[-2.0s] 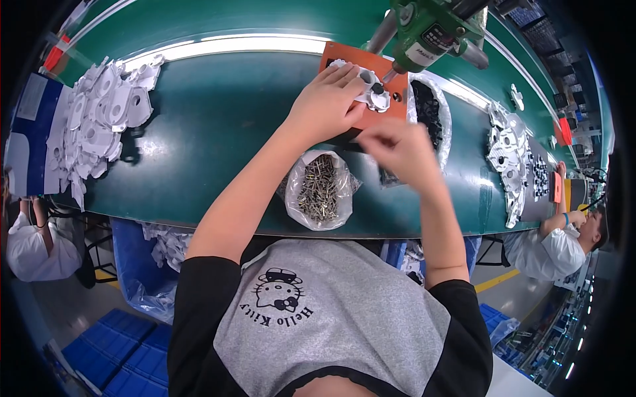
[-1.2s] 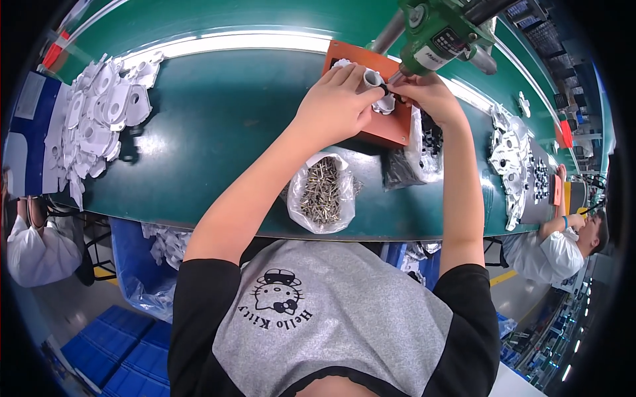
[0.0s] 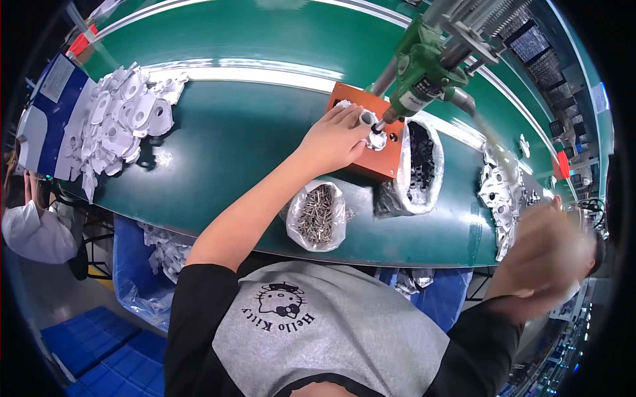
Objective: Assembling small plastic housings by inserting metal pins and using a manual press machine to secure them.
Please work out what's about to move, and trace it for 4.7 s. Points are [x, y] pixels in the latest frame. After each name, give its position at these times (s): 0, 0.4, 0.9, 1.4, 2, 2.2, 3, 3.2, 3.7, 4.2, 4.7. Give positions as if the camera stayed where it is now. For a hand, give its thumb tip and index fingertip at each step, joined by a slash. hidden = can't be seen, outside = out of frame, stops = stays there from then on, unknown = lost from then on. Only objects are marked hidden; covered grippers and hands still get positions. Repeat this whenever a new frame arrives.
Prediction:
white plastic housing with black cap: [368, 126] [382, 129] [395, 131] [354, 64] [393, 53] stops
metal press lever: [497, 149] [534, 142] [482, 72] stops
white plastic housing half with spout: hidden hidden [499, 180] [474, 214] [453, 228] [448, 227] [362, 204] [368, 204] [378, 197] [367, 151] [382, 126]
white plastic housing cover: [159, 117] [159, 117] [159, 117] [159, 117] [156, 101] [151, 91] [351, 199] [346, 192] [372, 187] [381, 149] [381, 118]
left hand: [369, 141]/[371, 131] [371, 140]/[374, 127] [362, 135]/[366, 105] [352, 71]/[334, 61] [169, 103]/[142, 102] [164, 107]/[136, 99] [339, 210]/[356, 169] [332, 207]/[351, 166] [350, 197]/[349, 154] [349, 170]/[350, 156] [362, 138]/[367, 131]
right hand: [509, 267]/[520, 257] [598, 203]/[592, 168] [486, 175]/[502, 166] [466, 210]/[477, 214] [445, 228]/[469, 218] [442, 232]/[460, 214] [354, 228]/[366, 181] [359, 229]/[371, 186] [355, 221]/[393, 168] [406, 196]/[415, 174] [416, 200]/[418, 193]

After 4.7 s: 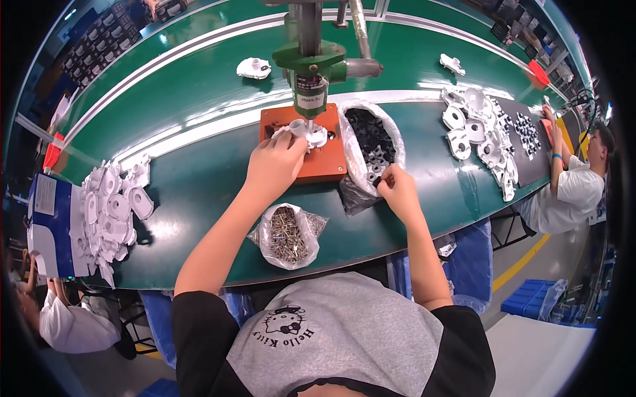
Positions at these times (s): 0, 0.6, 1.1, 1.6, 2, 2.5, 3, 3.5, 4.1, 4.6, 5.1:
white plastic housing cover: [286, 134] [277, 128] [276, 130] [272, 130] stops
small black plastic cap: hidden [382, 163] [370, 156] [316, 130] [314, 132] stops
metal pin: hidden hidden hidden hidden hidden hidden [297, 248] [327, 138] [318, 132] [319, 129] [337, 120]
right hand: [382, 182]/[382, 174] [389, 172]/[384, 161] [374, 163]/[372, 153] [323, 131]/[321, 125] [322, 133]/[321, 125] [321, 175]/[316, 167] [306, 247]/[299, 245] [327, 144]/[328, 140] [321, 133]/[324, 128] [318, 125]/[318, 122] [333, 121]/[331, 116]

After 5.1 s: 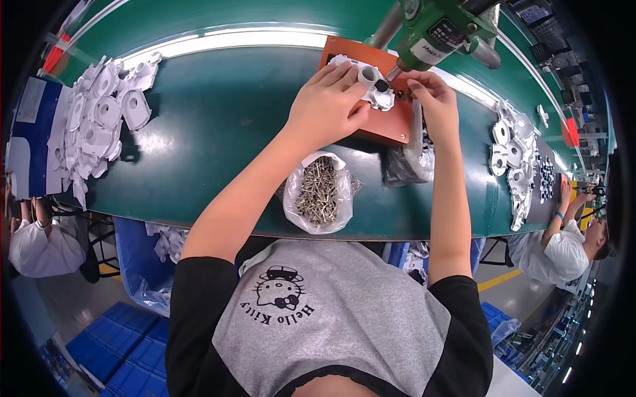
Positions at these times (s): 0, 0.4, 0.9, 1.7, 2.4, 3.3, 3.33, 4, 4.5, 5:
metal press lever: [491, 22] [491, 22] [491, 22] [491, 22] [491, 22] [491, 22] [491, 22] [491, 22] [491, 22] [496, 141]
metal pin: [408, 82] [390, 85] [389, 85] [395, 83] [386, 83] [389, 86] [389, 86] [392, 81] [392, 81] hidden
right hand: [406, 81]/[402, 75] [395, 91]/[392, 78] [393, 88]/[390, 79] [398, 82]/[396, 78] [387, 83]/[389, 74] [385, 78]/[383, 70] [385, 78]/[383, 70] [448, 33]/[437, 29] unknown

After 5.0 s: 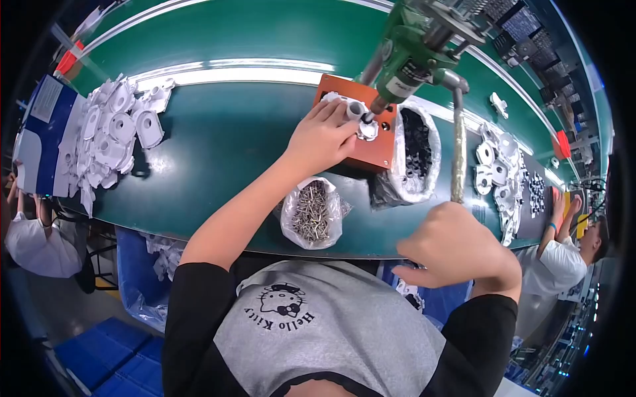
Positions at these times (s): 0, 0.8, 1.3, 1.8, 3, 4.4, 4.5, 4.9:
metal press lever: [458, 154] [483, 43] [478, 45] stops
white plastic housing half with spout: [360, 118] [367, 124] [372, 120] [352, 124] outside stops
white plastic housing cover: [332, 98] [346, 106] [341, 125] [335, 148] outside stops
small black plastic cap: [367, 119] [367, 119] [367, 119] [336, 108] hidden hidden hidden hidden
white plastic housing cover: [149, 129] [149, 129] [149, 129] [149, 129] [148, 125] [346, 165] [343, 166] [344, 171]
white plastic housing half with spout: [483, 180] [483, 180] [483, 180] [481, 179] [482, 174] [363, 203] [360, 204] [360, 210]
left hand: [350, 135]/[351, 124] [350, 130]/[354, 95] [349, 120]/[348, 97] [327, 135]/[329, 97] [161, 120]/[135, 126] [341, 236]/[336, 201] [340, 236]/[334, 203] [338, 246]/[337, 211]
right hand: [405, 270]/[430, 255] [524, 36]/[504, 25] [459, 191]/[481, 188] [466, 186]/[490, 185] [473, 174]/[494, 176] [370, 168]/[330, 176] [367, 168]/[326, 175] [361, 171]/[319, 181]

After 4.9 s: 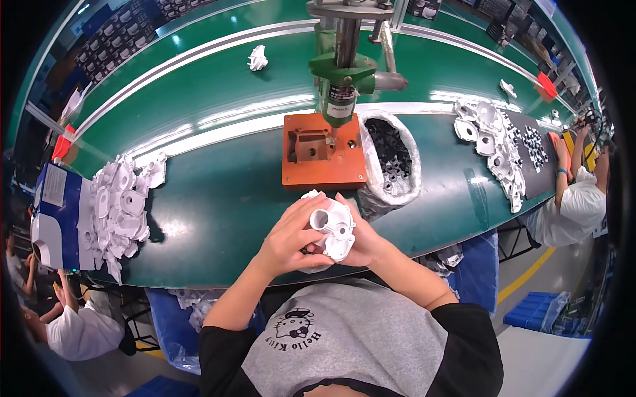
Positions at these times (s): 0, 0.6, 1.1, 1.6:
white plastic housing half with spout: [334, 228] [323, 191] [326, 140] [328, 143]
small black plastic cap: hidden hidden [387, 180] [392, 166]
left hand: [333, 264]/[321, 233] [312, 216]/[314, 198] [315, 158]/[317, 147] [318, 158]/[320, 148]
right hand: [339, 191]/[303, 211] [364, 192]/[346, 202] [387, 183]/[388, 180] [395, 170]/[393, 159]

